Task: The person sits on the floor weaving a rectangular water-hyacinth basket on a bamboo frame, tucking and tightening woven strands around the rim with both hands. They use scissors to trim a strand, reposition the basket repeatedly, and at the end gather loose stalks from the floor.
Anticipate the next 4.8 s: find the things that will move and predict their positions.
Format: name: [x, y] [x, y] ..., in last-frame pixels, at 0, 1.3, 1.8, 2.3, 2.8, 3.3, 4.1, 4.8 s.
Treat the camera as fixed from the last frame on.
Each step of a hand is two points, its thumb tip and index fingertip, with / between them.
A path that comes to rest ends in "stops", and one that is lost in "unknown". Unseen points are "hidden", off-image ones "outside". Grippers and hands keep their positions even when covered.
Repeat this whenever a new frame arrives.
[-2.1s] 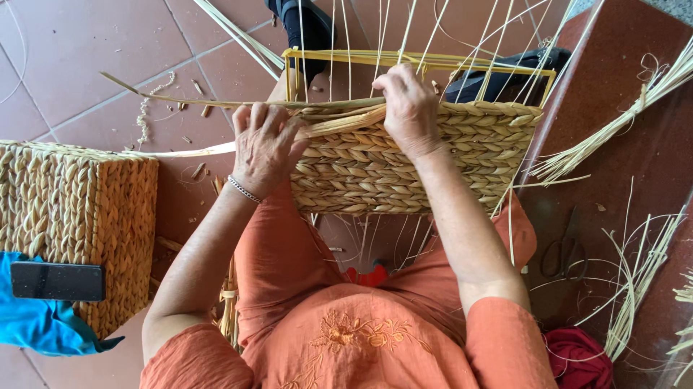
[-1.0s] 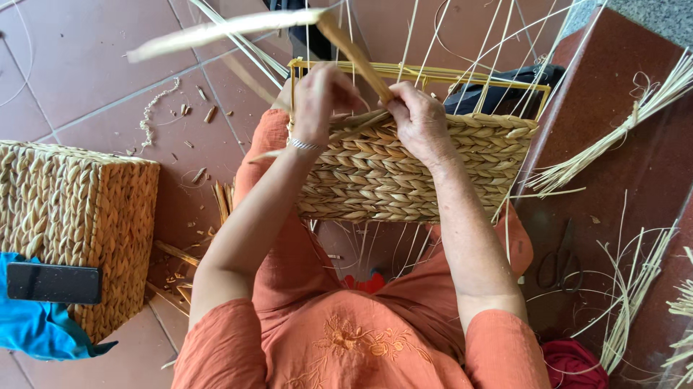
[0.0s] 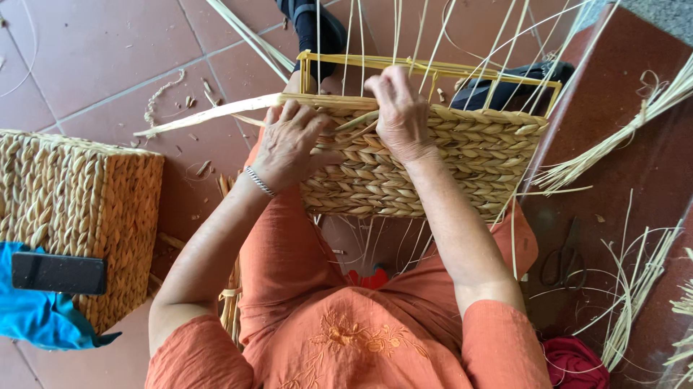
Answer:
left hand: [334, 151]/[326, 126] [361, 79]/[351, 79] [324, 112]/[318, 76] [307, 116]/[288, 91] [291, 95]/[286, 97] [351, 70]/[345, 66] [301, 100]/[288, 61] [305, 150]/[289, 128]
right hand: [384, 83]/[373, 84] [384, 95]/[385, 89] [366, 104]/[366, 104] [364, 89]/[374, 76] [359, 116]/[352, 101] [365, 98]/[365, 91] [349, 99]/[351, 101] [345, 86]/[347, 82]

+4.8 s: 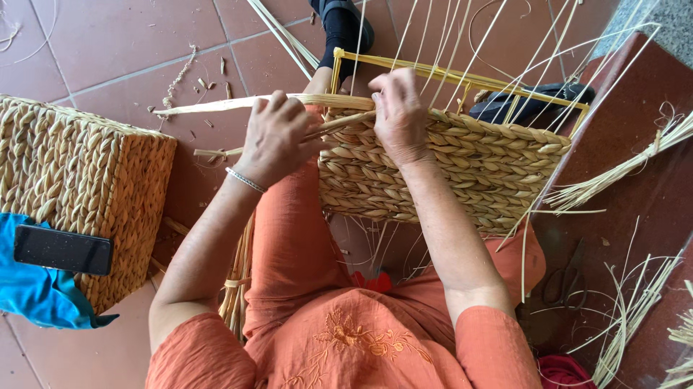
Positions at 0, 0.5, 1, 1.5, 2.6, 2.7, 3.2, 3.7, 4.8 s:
partly woven water-hyacinth basket on yellow frame: [435, 164] [437, 162] [436, 163] [438, 161] [442, 152] [442, 152] [442, 152] [442, 152] [441, 160]
left hand: [326, 148]/[313, 124] [322, 87]/[334, 76] [350, 84]/[343, 88] [346, 114]/[347, 114] [217, 192]/[216, 191] [219, 211]/[216, 213] [249, 198]/[251, 197] [251, 190]/[245, 185] [321, 83]/[316, 71]
right hand: [374, 88]/[377, 85] [365, 100]/[365, 98] [373, 97]/[374, 95] [359, 95]/[363, 90] outside/[295, 385] outside outside outside/[274, 380] [375, 91]/[376, 78]

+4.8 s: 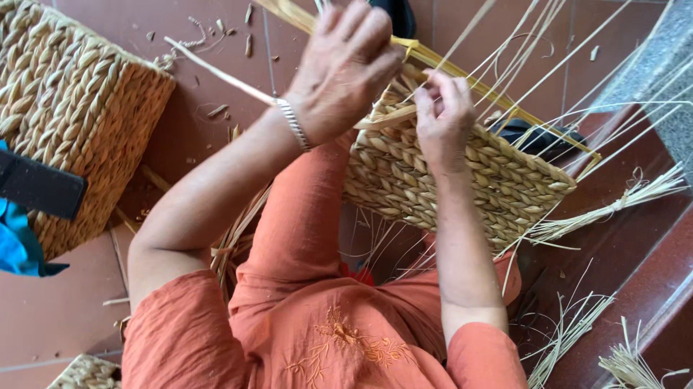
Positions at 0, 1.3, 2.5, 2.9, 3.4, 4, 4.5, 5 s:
partly woven water-hyacinth basket on yellow frame: [455, 173] [456, 172] [457, 172] [451, 168] [412, 158] [374, 119] [363, 99] [365, 86]
flat dried water-hyacinth stalk: [298, 17] [295, 93] [434, 43] [420, 49] [370, 24] outside hidden hidden
left hand: [395, 71]/[397, 57] [346, 95]/[347, 88] [358, 52]/[370, 43] [370, 59]/[369, 53] [329, 45]/[324, 56] [280, 28]/[272, 30] [249, 49]/[240, 48] [246, 46]/[238, 38]
right hand: [420, 91]/[426, 78] [409, 82]/[403, 72] [390, 93]/[403, 79] [506, 187]/[502, 183] [522, 274]/[518, 271] [499, 298]/[495, 295] [537, 370]/[544, 362] [528, 351]/[535, 356]

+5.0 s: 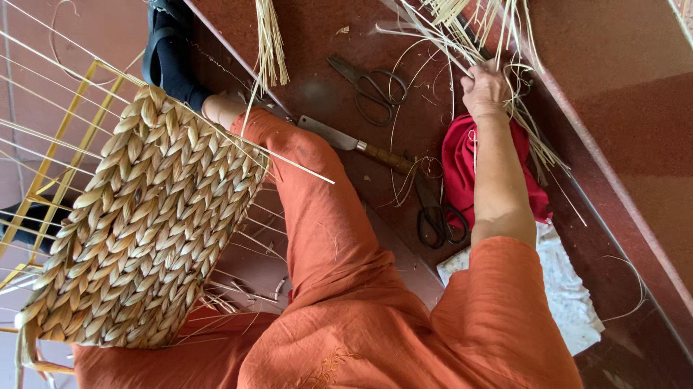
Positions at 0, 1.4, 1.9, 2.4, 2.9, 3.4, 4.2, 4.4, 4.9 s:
thin pale bamboo strip: [439, 38] [208, 216] [280, 158] [312, 114] [321, 143] [331, 167] [407, 117] [454, 116] [383, 110]
left hand: [66, 360]/[62, 362] [125, 218]/[136, 212] [147, 216]/[145, 208] [205, 209]/[211, 200] [317, 190]/[313, 160] [343, 189]/[350, 175] [61, 193]/[70, 181] [171, 178]/[174, 165] [386, 210]/[365, 195]
right hand: [466, 68]/[473, 62] [298, 188]/[285, 192] [312, 192]/[310, 194] [363, 154]/[358, 151] [404, 193]/[402, 189] [385, 215]/[382, 213] [480, 190]/[476, 186] [474, 175]/[471, 170] [466, 168]/[466, 164]

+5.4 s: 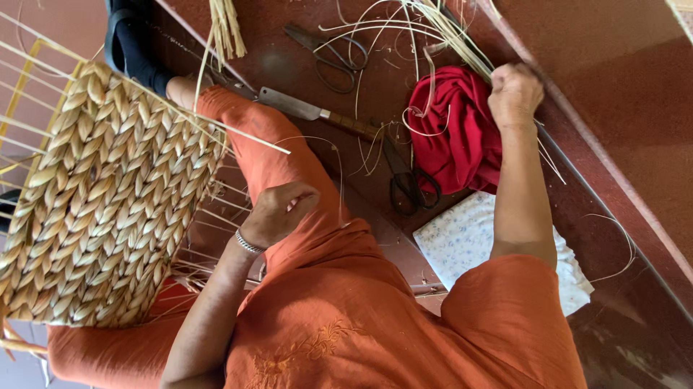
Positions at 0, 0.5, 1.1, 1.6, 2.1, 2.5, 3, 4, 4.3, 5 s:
thin pale bamboo strip: hidden hidden hidden [402, 45] [413, 103] [322, 120] [250, 155] [72, 244] [83, 281] [108, 294]
left hand: [315, 200]/[316, 194] [317, 204]/[319, 195] [319, 207]/[320, 200] [317, 207]/[318, 201] [345, 174]/[347, 162] [333, 135]/[344, 134] [254, 184]/[264, 183] [134, 267]/[137, 255] [111, 285]/[119, 272] [105, 298]/[104, 289]
right hand: [501, 77]/[494, 79] [465, 65]/[472, 56] [410, 72]/[424, 74] [409, 69]/[407, 52] [393, 193]/[390, 188] [416, 160]/[406, 162] [327, 148]/[317, 140] [94, 270]/[97, 261] [123, 289]/[124, 285] [185, 262]/[173, 264]

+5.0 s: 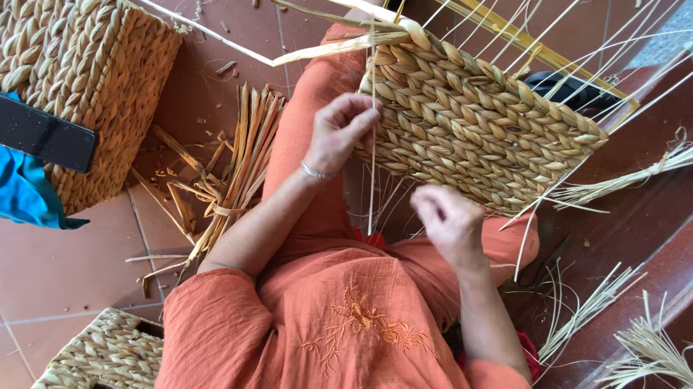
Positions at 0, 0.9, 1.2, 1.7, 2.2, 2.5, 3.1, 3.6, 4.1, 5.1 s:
partly woven water-hyacinth basket on yellow frame: [476, 119] [476, 119] [476, 119] [475, 119] [475, 111] [456, 110] [470, 114] [469, 114] [463, 118] [471, 120]
thin pale bamboo strip: [374, 113] [364, 120] [319, 98] [325, 98] [339, 90] [371, 121] hidden hidden hidden hidden
left hand: [373, 112]/[378, 107] [355, 103]/[355, 110] [278, 61]/[283, 66] [339, 115]/[339, 111] [362, 127]/[361, 121] [380, 49]/[379, 50] [393, 45]/[397, 36] [383, 63]/[390, 48] [405, 25]/[399, 8] [411, 13]/[417, 5]
right hand: [417, 199]/[419, 192] [407, 175]/[409, 181] [414, 232]/[417, 230] [394, 91]/[402, 46] outside outside outside [369, 0]/outside outside outside

